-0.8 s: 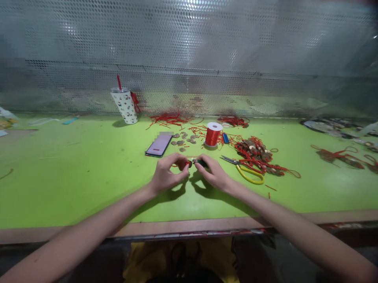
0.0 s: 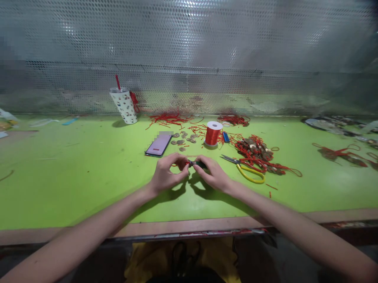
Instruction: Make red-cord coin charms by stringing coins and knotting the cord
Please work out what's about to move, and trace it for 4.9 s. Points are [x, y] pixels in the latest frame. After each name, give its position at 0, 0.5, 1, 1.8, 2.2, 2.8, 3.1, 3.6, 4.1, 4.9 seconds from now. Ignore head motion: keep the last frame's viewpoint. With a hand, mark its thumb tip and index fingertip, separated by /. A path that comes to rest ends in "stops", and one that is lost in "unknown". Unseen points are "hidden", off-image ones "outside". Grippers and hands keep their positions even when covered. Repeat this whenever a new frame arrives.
green lighter: [200, 164] [207, 155] [207, 160] stops
red-cord coin charm: [187, 164] [189, 166] [189, 167] [190, 167] [190, 167] [194, 165] [191, 161] [192, 164] [191, 171] [185, 162]
left hand: [188, 166]/[189, 165] [189, 168]/[190, 168] [190, 169]/[191, 168] [191, 169]/[193, 167] [191, 169]/[193, 166] [189, 164]/[190, 162] [189, 158]/[191, 158] [191, 166]/[194, 158] [188, 180]/[185, 175] [184, 172]/[183, 170]
right hand: [193, 166]/[196, 169] [202, 154]/[205, 162] [200, 159]/[205, 159] [196, 162]/[193, 164] [193, 165]/[191, 167] [195, 159]/[193, 164] [193, 161]/[196, 169] [193, 164]/[196, 171] [199, 168]/[202, 174] [184, 155]/[190, 157]

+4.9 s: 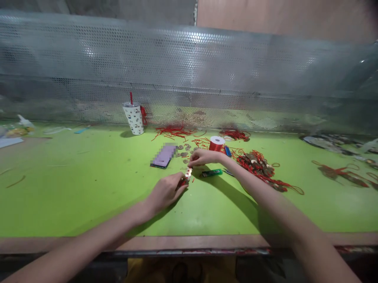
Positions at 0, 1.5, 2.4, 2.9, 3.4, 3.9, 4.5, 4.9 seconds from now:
spool of red cord: [216, 145] [216, 145] [216, 145] [205, 148] [215, 146] [216, 151] [210, 153] [211, 152]
length of red cord: hidden hidden hidden hidden [184, 170] [174, 184] [176, 190] [177, 190]
left hand: [187, 183]/[186, 181] [186, 186]/[188, 187] [191, 182]/[192, 184] [203, 168]/[197, 156] [178, 177]/[176, 187] [156, 205]/[160, 208] [165, 210]/[166, 213] [165, 208]/[167, 215]
right hand: [188, 166]/[193, 168] [183, 174]/[185, 174] [213, 152]/[222, 138] [199, 148]/[208, 135] [218, 131]/[214, 136] [214, 139]/[215, 142] [202, 160]/[202, 156] [198, 173]/[199, 173]

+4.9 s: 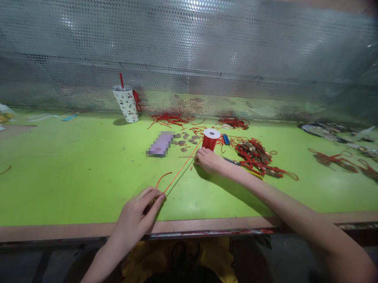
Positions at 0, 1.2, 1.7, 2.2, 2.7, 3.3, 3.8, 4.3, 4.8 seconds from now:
spool of red cord: [210, 141] [210, 141] [210, 141] [209, 142] [211, 129] [216, 132] [208, 136] stops
length of red cord: [174, 179] [174, 177] [175, 189] [167, 196] [165, 197] [169, 195] [170, 193] [180, 197] [170, 190]
left hand: [163, 197]/[165, 202] [162, 197]/[163, 201] [166, 197]/[165, 187] [200, 155]/[203, 142] [202, 147]/[203, 144] [182, 153]/[180, 162] [155, 220]/[156, 221] [163, 235]/[175, 229] [146, 234]/[151, 232]
right hand: [196, 162]/[197, 162] [195, 167]/[195, 168] [228, 135]/[228, 131] [204, 136]/[210, 137] [216, 119]/[215, 124] [220, 114]/[213, 122] [206, 127]/[209, 131] [172, 161]/[173, 156] [196, 134]/[197, 137]

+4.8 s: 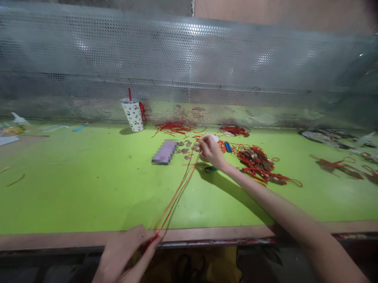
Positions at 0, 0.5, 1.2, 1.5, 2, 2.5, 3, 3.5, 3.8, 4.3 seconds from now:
green lighter: [211, 169] [211, 169] [211, 168] [220, 164] [234, 162] [239, 161] stops
length of red cord: [176, 197] [184, 201] [182, 205] [181, 206] [181, 206] [181, 215] [183, 216] [183, 216] [185, 210] [190, 198]
left hand: [153, 241]/[158, 240] [168, 230]/[173, 229] [195, 156]/[194, 164] [194, 159]/[192, 167] [195, 161]/[195, 168] [200, 173]/[199, 178] [201, 178]/[197, 184] [200, 176]/[198, 182] [199, 180]/[194, 187] [170, 228]/[174, 234]
right hand: [199, 141]/[201, 144] [214, 137]/[216, 142] [206, 165]/[209, 161] [215, 161]/[217, 166] [218, 150]/[221, 162] [198, 162]/[201, 169] [197, 159]/[198, 163] [194, 160]/[197, 163] [195, 155]/[198, 158] [205, 151]/[205, 154]

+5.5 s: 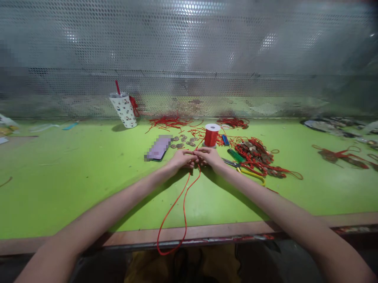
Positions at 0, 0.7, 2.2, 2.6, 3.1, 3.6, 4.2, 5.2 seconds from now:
length of red cord: [177, 212] [177, 211] [179, 213] [182, 208] [183, 206] [183, 205] [186, 200] [186, 195]
left hand: [197, 157]/[198, 156] [198, 157]/[198, 155] [193, 159]/[193, 158] [195, 161]/[194, 161] [192, 158]/[193, 159] [194, 159]/[193, 162] [192, 188]/[189, 193] [173, 239]/[178, 247]
right hand: [194, 153]/[194, 154] [195, 152]/[195, 157] [189, 152]/[192, 158] [195, 148]/[198, 151] [191, 151]/[197, 162] [188, 157]/[189, 161] [195, 155]/[194, 158] [192, 153]/[195, 159]

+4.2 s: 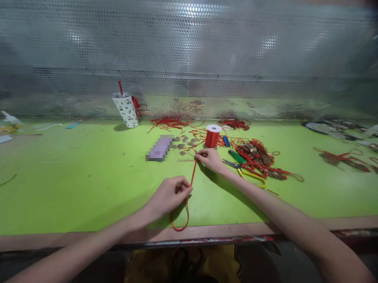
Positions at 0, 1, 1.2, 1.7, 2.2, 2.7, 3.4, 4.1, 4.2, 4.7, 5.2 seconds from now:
left hand: [193, 189]/[190, 193] [173, 239]/[178, 247] [174, 242]/[178, 247] [185, 175]/[181, 180] [190, 159]/[188, 162] [187, 160]/[188, 162] [182, 161]/[181, 162] [191, 162]/[190, 162] stops
right hand: [196, 155]/[195, 159] [193, 153]/[196, 159] [194, 153]/[195, 158] [188, 153]/[194, 160] [191, 153]/[194, 160] [197, 155]/[190, 149] [190, 159]/[189, 158] [192, 160]/[192, 160] [192, 160]/[193, 161] [214, 159]/[215, 157] [248, 174]/[251, 173]

